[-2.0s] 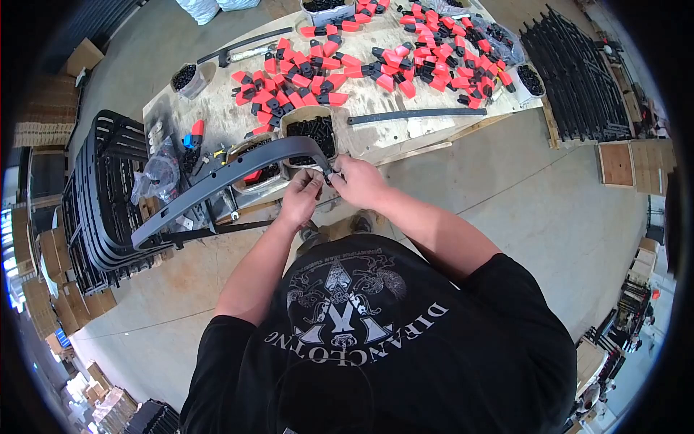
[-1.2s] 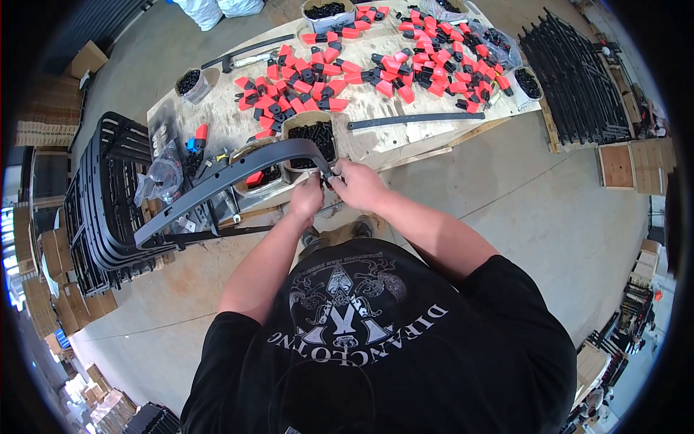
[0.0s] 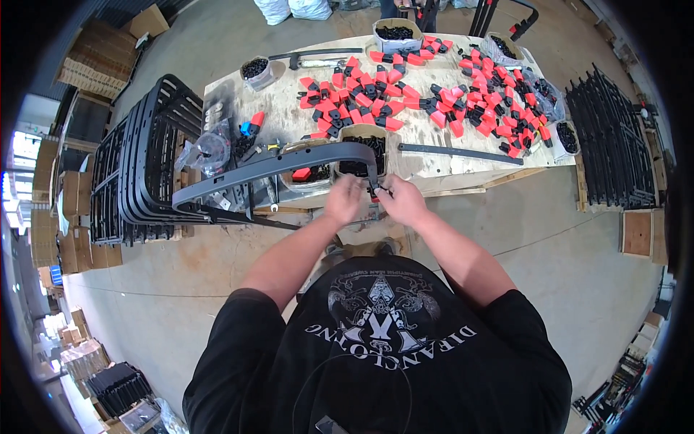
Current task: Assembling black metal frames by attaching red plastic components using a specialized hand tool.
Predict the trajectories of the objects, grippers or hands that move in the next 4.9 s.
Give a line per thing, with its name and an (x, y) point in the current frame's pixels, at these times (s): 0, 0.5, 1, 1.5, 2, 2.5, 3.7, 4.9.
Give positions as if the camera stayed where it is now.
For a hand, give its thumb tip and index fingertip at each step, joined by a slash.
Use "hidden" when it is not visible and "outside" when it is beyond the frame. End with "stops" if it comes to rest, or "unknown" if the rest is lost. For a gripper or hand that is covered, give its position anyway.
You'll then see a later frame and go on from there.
red and black plastic latch: (303, 174) (322, 192) (348, 216) (250, 235) (234, 240) (233, 241) (226, 229) (233, 233)
small black bolt: hidden hidden hidden hidden (231, 234) (217, 224) (217, 220) (222, 238)
left hand: (358, 182)/(357, 183) (311, 161)/(312, 153) (345, 232)/(354, 219) (241, 250)/(234, 234) (228, 240)/(227, 234) (213, 224)/(216, 226) (215, 218)/(217, 223) (215, 237)/(217, 219)
right hand: (380, 193)/(387, 191) (439, 247)/(441, 250) (353, 197)/(342, 214) (261, 220)/(241, 223) (245, 224)/(227, 225) (229, 243)/(236, 241) (226, 237)/(230, 232) (223, 234)/(236, 234)

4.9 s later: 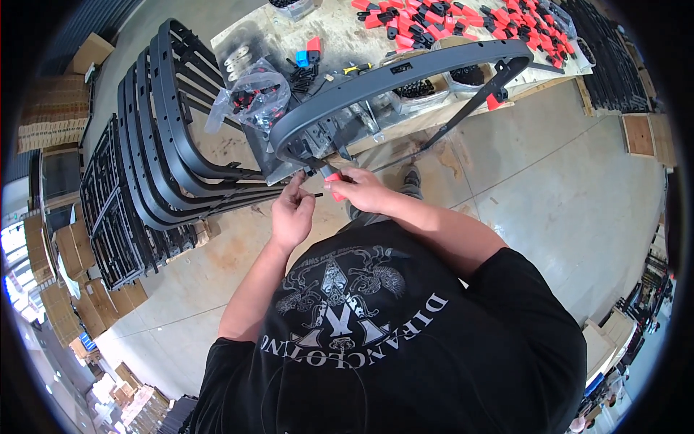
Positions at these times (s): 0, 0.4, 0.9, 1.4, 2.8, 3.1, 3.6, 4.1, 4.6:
red and black plastic latch: (334, 183) (335, 193) (322, 186) (321, 178) stops
small black bolt: (318, 195) (325, 203) (301, 180) (303, 174) hidden hidden hidden hidden hidden
left hand: (309, 197)/(300, 174) (316, 207)/(321, 193) (293, 181)/(296, 184) (294, 173)/(298, 178) (329, 199)/(324, 191) (323, 195)/(315, 188) (309, 174)/(305, 177) stops
right hand: (326, 187)/(334, 185) (328, 197)/(338, 195) (319, 198)/(328, 188) (321, 191)/(323, 178) (331, 164)/(321, 175) (325, 183)/(321, 189) (322, 169)/(318, 162) (318, 161)/(321, 169) (319, 156)/(321, 168)

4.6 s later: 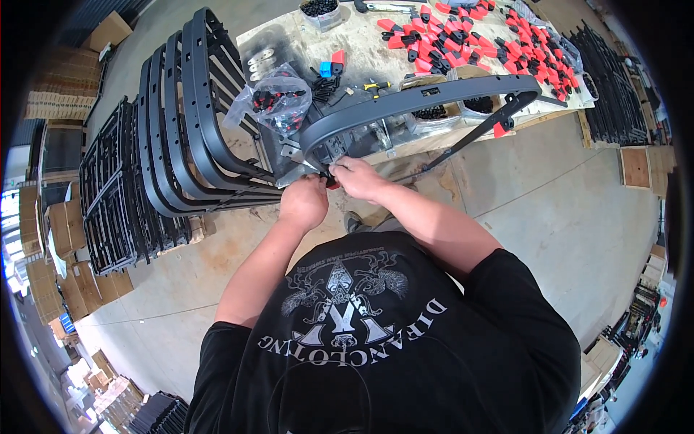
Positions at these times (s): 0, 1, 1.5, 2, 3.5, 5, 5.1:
yellow and black T-handle hex key: (373, 87) (373, 87) (373, 87) (373, 87) (298, 194) (299, 186) (300, 185)
silver ratchet wrench: (383, 133) (383, 133) (383, 133) hidden (416, 179) (341, 183) (342, 182)
left hand: (323, 181)/(317, 186) (323, 182)/(317, 188) (323, 181)/(317, 189) (320, 183)/(315, 190) (301, 188)/(297, 188) (308, 175)/(307, 180) (308, 175)/(308, 179)
right hand: (333, 165)/(333, 177) (332, 166)/(333, 172) (346, 149)/(357, 150) (375, 137)/(379, 138) (412, 189)/(410, 175) (349, 190)/(350, 175) (349, 188)/(351, 173)

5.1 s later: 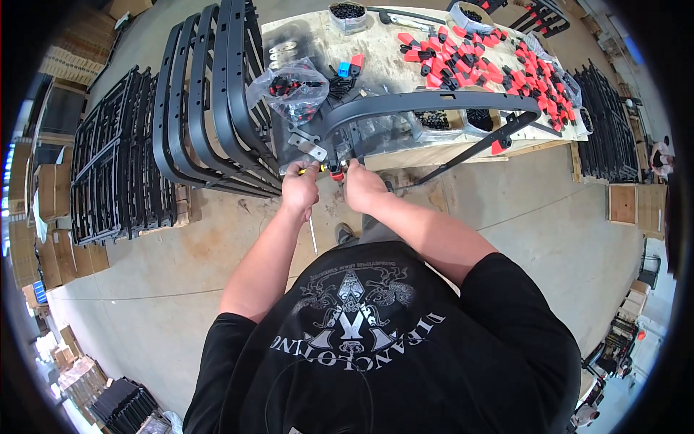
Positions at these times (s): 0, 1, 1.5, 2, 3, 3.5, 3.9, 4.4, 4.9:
silver ratchet wrench: (348, 174) (348, 204) (341, 203) (352, 175) (351, 189) (347, 197) stops
left hand: (316, 163)/(314, 167) (321, 162)/(315, 169) (319, 164)/(311, 170) (320, 165)/(315, 170) (317, 165)/(312, 170) (317, 166)/(311, 170) (316, 165)/(310, 169) (319, 165)/(314, 169) (326, 193)/(305, 186)
right hand: (352, 183)/(355, 169) (338, 191)/(340, 194) (337, 185)/(337, 190) (344, 193)/(348, 193) (342, 196)/(349, 194) (336, 201)/(342, 204) (340, 204)/(342, 205) (343, 200)/(353, 192) (339, 216)/(354, 191)

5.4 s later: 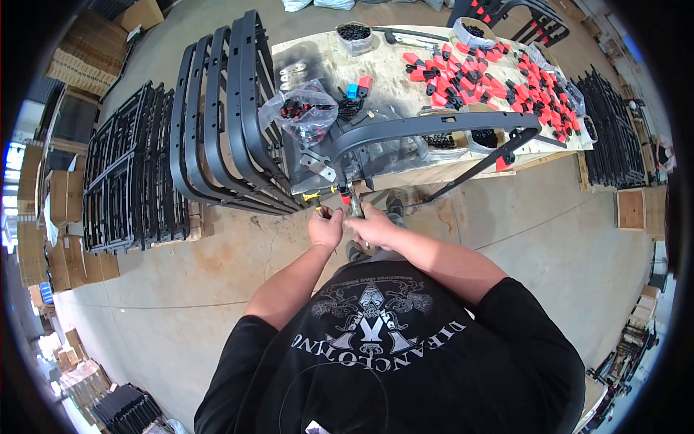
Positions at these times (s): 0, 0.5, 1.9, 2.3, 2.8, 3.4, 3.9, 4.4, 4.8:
yellow and black T-handle hex key: (316, 197) (306, 204) (516, 156) (507, 158) (512, 160) (509, 160) (515, 158) stops
silver ratchet wrench: (358, 212) (441, 216) (506, 187) (522, 183) (506, 187) (522, 162) (512, 188) (524, 169) (528, 182)
left hand: (338, 208)/(332, 212) (325, 199)/(321, 205) (501, 171)/(487, 164) (509, 170)/(503, 169) (492, 188)/(482, 184) (512, 172)/(509, 177) (499, 188)/(492, 184) (513, 182)/(514, 187) (514, 181)/(513, 187)
right hand: (348, 224)/(357, 216) (432, 213)/(432, 214) (521, 153)/(514, 155) (512, 151)/(504, 155) (514, 151)/(507, 168) (515, 153)/(506, 161) (510, 156)/(510, 162) stops

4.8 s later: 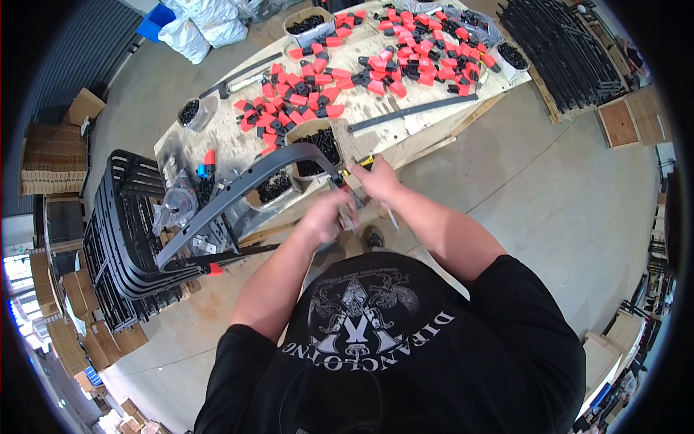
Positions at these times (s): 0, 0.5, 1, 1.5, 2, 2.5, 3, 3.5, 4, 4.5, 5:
red and black plastic latch: (343, 187) (343, 187) (343, 187) (343, 187) (343, 187) (343, 187) (343, 187) (343, 187) (342, 178) (334, 199) (323, 197)
red and black plastic latch: (215, 268) (215, 268) (215, 268) (215, 268) (215, 268) (215, 268) (215, 268) (212, 270) (210, 265) (209, 272) (207, 280)
yellow and black T-handle hex key: (364, 164) (361, 163) (362, 166) (369, 167) (361, 161) (372, 238) (237, 204) (234, 186) stops
silver ratchet wrench: (344, 210) (344, 213) (346, 214) (351, 212) (276, 233) (238, 222) (245, 217) stops
left hand: (352, 202)/(355, 209) (350, 207)/(347, 212) (352, 206)/(344, 206) (351, 205)/(340, 201) (289, 231)/(288, 232) (252, 225)/(235, 222) (258, 308)/(252, 301) (223, 267)/(219, 266) (221, 257)/(217, 258) (225, 269)/(225, 274) (215, 267)/(212, 278)
right hand: (349, 169)/(369, 167) (347, 169)/(367, 165) (353, 190)/(366, 179) (368, 202)/(376, 191) (349, 176)/(362, 158) (362, 244)/(363, 236) (252, 229)/(256, 227) (329, 218)/(343, 212) (340, 176)/(358, 169) (339, 189)/(345, 192) (332, 181)/(341, 191)

